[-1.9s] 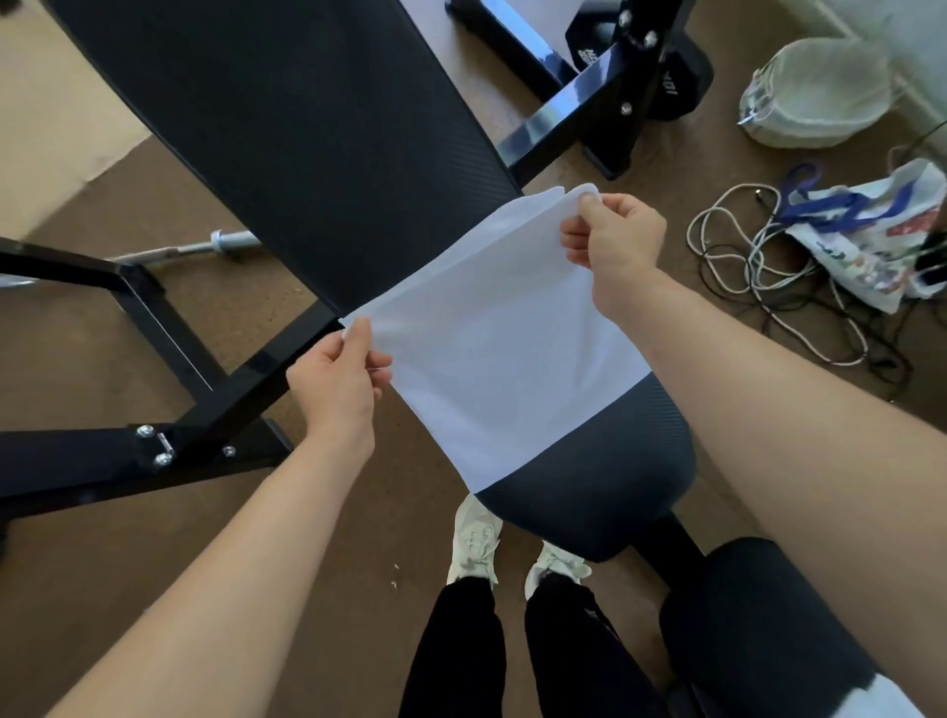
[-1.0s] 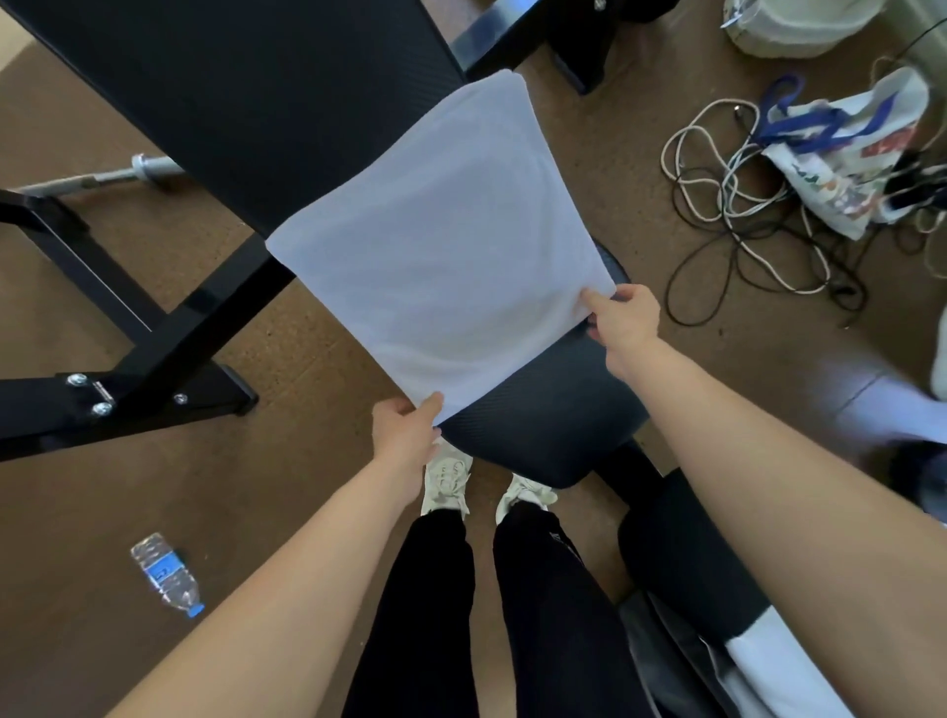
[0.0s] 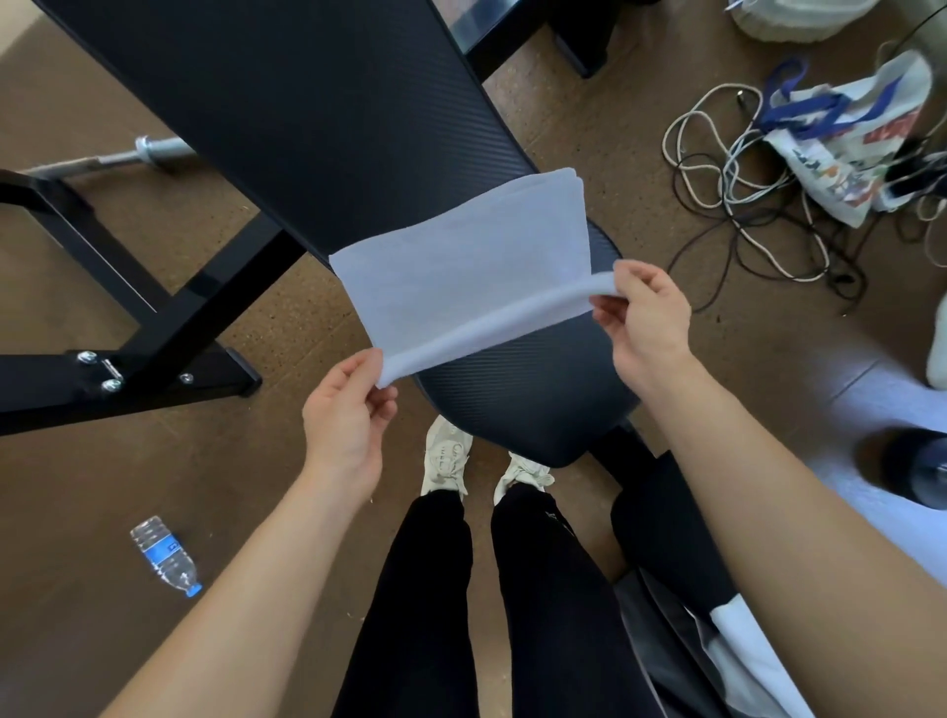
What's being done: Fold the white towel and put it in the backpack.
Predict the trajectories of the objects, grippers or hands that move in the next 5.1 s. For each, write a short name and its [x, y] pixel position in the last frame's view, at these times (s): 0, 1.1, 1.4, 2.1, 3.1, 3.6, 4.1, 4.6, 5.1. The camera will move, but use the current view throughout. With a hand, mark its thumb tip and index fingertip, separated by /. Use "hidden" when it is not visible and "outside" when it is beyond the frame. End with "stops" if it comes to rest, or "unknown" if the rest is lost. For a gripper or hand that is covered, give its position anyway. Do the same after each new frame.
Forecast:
white towel: [473, 277] [456, 295] [448, 261] [513, 295] [523, 320] [530, 338] [527, 352] [527, 459] [602, 655]
left hand: [379, 361]/[381, 354] [379, 290]/[366, 296] [380, 212]/[371, 208] [548, 340]/[546, 327] [470, 341]/[477, 323] [465, 364]/[497, 355] [516, 393]/[498, 351] [536, 506]/[537, 469] [653, 669]/[608, 598]
right hand: [618, 273]/[615, 268] [547, 306]/[589, 269] [546, 326]/[553, 288] [597, 274]/[548, 292] [554, 256]/[549, 296] [558, 342]/[575, 317] [539, 370]/[547, 337] [517, 515]/[520, 480] outside/[617, 685]

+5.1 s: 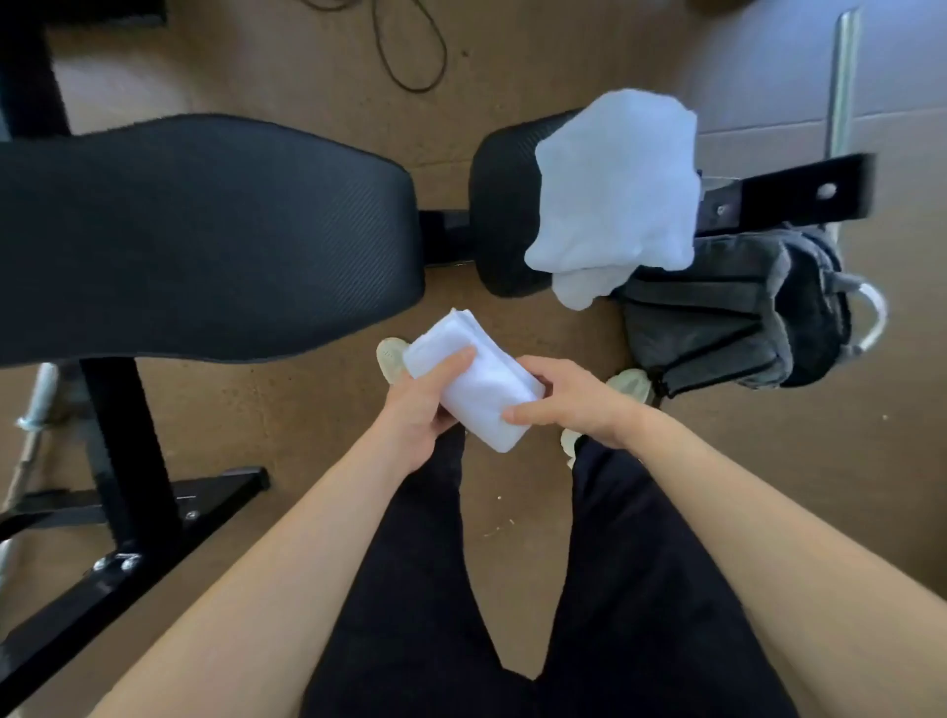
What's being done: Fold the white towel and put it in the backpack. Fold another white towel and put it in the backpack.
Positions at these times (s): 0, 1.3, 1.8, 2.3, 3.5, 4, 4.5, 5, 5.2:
white towel: [476, 380] [866, 352] [798, 311] hidden hidden hidden hidden hidden hidden
white towel: [617, 185] [617, 185] [617, 185] [617, 185] [630, 180] [640, 191] [660, 174] [396, 110] [343, 160]
gray backpack: [732, 308] [757, 306] [758, 304] [766, 303] [757, 308] stops
left hand: [478, 351]/[456, 342] [756, 345]/[769, 319] [741, 342]/[754, 323] [748, 348]/[764, 322] [635, 259]/[630, 233] [621, 257]/[614, 248] [621, 248]/[635, 222] [359, 77]/[407, 93] [332, 139]/[356, 143]
right hand: [502, 411]/[498, 387] [883, 382]/[885, 356] [813, 328]/[815, 318] [811, 343]/[805, 335] [648, 265]/[691, 223] [699, 243]/[688, 257] [764, 129]/[798, 143] [395, 98]/[411, 93] [336, 196]/[351, 188]

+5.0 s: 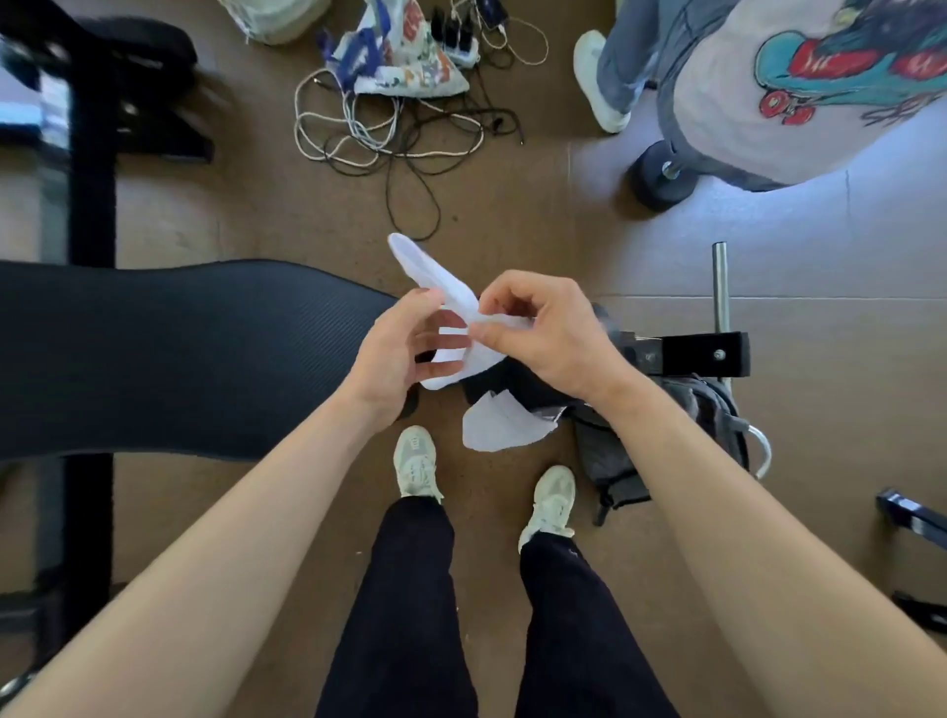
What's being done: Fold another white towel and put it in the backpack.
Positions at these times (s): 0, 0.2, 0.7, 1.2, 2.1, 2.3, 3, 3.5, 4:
white towel: [456, 314] [407, 332] [391, 365] [346, 378] [209, 395] [204, 398] [230, 385] [206, 414] [197, 374]
left hand: [446, 305]/[467, 309] [410, 325]/[421, 326] [332, 336]/[350, 332] [245, 383]/[256, 397] [76, 426]/[97, 430] [111, 372]/[114, 381] [189, 389]/[193, 382] [72, 355]/[82, 386] [67, 312]/[87, 333]
right hand: [473, 325]/[482, 323] [413, 364]/[424, 361] [413, 365]/[421, 377] [410, 322]/[414, 322] [223, 347]/[197, 311] [125, 398]/[99, 376] [174, 368]/[213, 388] [248, 446]/[270, 435] [248, 317]/[248, 285]

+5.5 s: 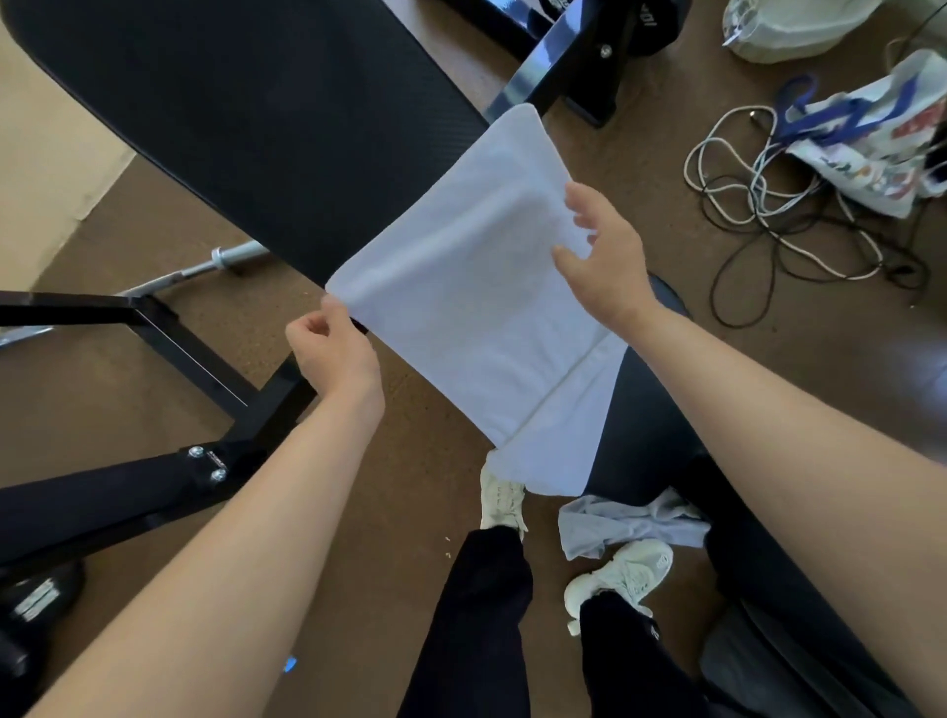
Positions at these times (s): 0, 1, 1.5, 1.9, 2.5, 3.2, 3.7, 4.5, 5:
white towel: [485, 303] [496, 301] [498, 309] [499, 325] [529, 348] [560, 339] [542, 316] [503, 299] [511, 289]
left hand: [320, 299]/[324, 314] [495, 423]/[492, 434] [495, 421]/[489, 441] [583, 497]/[556, 493] [614, 520]/[601, 516] [651, 510]/[659, 515] [531, 425]/[527, 471] [364, 320]/[397, 338] [456, 399]/[433, 397]
right hand: [556, 245]/[569, 189] [617, 409]/[617, 394] [720, 399]/[738, 372] [666, 451]/[680, 447] [720, 458]/[708, 441] [794, 409]/[788, 389] [692, 286]/[684, 285] [566, 133]/[557, 133] [637, 315]/[660, 310]

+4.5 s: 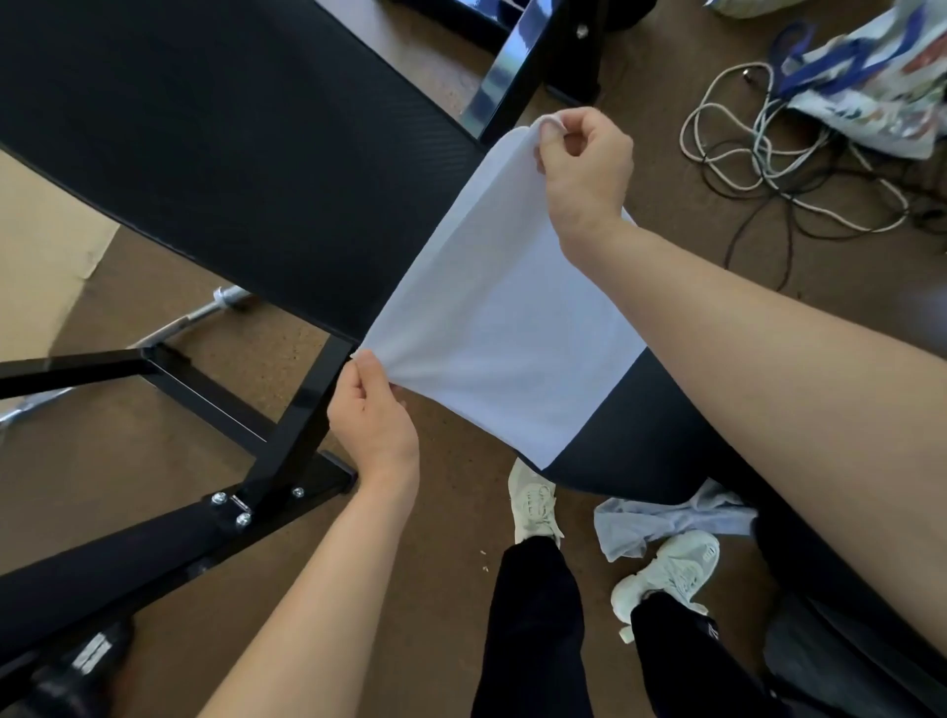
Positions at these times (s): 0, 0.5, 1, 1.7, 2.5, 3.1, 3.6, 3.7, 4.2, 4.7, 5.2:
white towel: [503, 311] [512, 294] [509, 299] [540, 328] [536, 326] [541, 330] [573, 343] [584, 350] [623, 375] [634, 393] [640, 391]
left hand: [359, 354]/[397, 368] [469, 419]/[445, 419] [504, 431]/[498, 428] [533, 481]/[508, 478] [442, 394]/[444, 391] [483, 386]/[457, 394] [521, 298]/[508, 292] [545, 308]/[532, 302] [670, 407]/[663, 402] [615, 420]/[607, 373] [580, 404]/[600, 382]
right hand: [548, 126]/[538, 126] [649, 306]/[674, 297] [635, 341]/[638, 329] [692, 339]/[690, 344] [623, 216]/[614, 215] [627, 312]/[642, 304] [660, 408]/[672, 404] [661, 399]/[667, 382] [700, 372]/[658, 371] [663, 415]/[679, 408] [691, 407]/[684, 400]

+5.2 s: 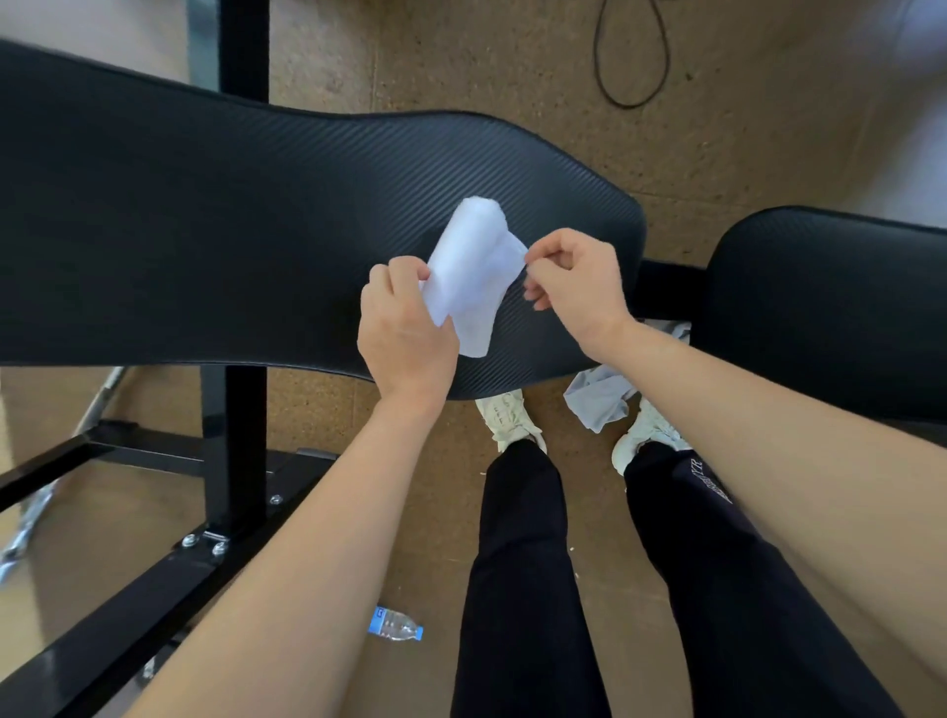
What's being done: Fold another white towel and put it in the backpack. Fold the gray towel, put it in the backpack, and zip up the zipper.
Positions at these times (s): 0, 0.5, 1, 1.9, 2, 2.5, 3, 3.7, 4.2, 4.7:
white towel: [473, 274] [486, 280] [540, 324] outside outside outside hidden hidden hidden hidden
gray towel: [604, 392] [604, 392] [604, 392] [604, 392] [604, 392] [604, 392] [604, 392] [604, 392] [640, 356] [736, 414]
gray backpack: [752, 548] [752, 548] [752, 548] [752, 548] [752, 548] outside outside [839, 454] stops
left hand: [415, 317]/[421, 284] [486, 334]/[482, 303] [579, 346]/[535, 298] outside outside outside outside [721, 459]/[725, 466] [630, 396]/[618, 387] [737, 449]/[739, 453]
right hand: [538, 265]/[529, 261] [505, 276]/[513, 255] [558, 298]/[547, 305] outside outside outside outside [766, 485]/[760, 476] [674, 456]/[670, 452] [713, 476]/[726, 445]

